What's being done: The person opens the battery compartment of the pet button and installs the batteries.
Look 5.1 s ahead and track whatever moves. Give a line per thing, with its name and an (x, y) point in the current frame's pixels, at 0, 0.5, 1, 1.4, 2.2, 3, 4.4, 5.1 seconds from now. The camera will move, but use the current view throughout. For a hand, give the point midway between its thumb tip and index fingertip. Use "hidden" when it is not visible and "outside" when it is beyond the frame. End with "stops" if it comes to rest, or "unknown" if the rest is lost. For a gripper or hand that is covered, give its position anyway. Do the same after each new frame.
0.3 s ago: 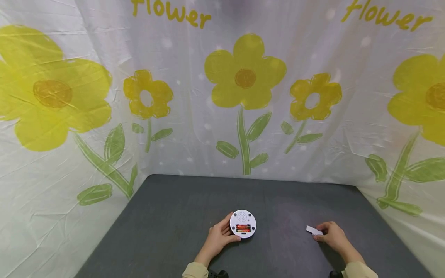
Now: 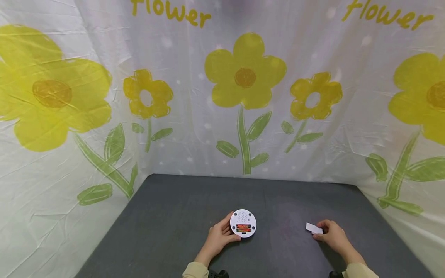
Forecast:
small white battery cover: (314, 229) (285, 219) (258, 224) (248, 230) (244, 229) stops
right hand: (310, 231) (281, 220) (255, 226) (245, 232) (241, 231) (241, 230) (245, 222) (246, 223)

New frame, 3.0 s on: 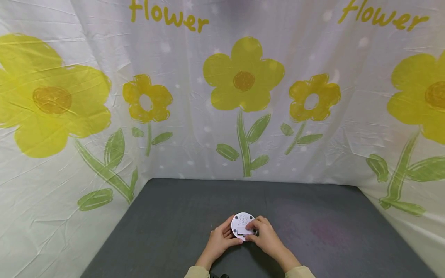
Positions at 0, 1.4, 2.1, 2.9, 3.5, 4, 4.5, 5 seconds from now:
round white and blue pet button: (243, 226) (245, 227) (245, 227) (248, 224) (254, 221) (254, 219) (254, 227) hidden
small white battery cover: (245, 231) (245, 233) (245, 233) (248, 231) (256, 228) hidden hidden hidden
left hand: (235, 227) (235, 227) (235, 227) (238, 225) (242, 219) (244, 220) (246, 227) unknown
right hand: (242, 233) (246, 225) (247, 226) (250, 221) (259, 215) (257, 215) (255, 226) unknown

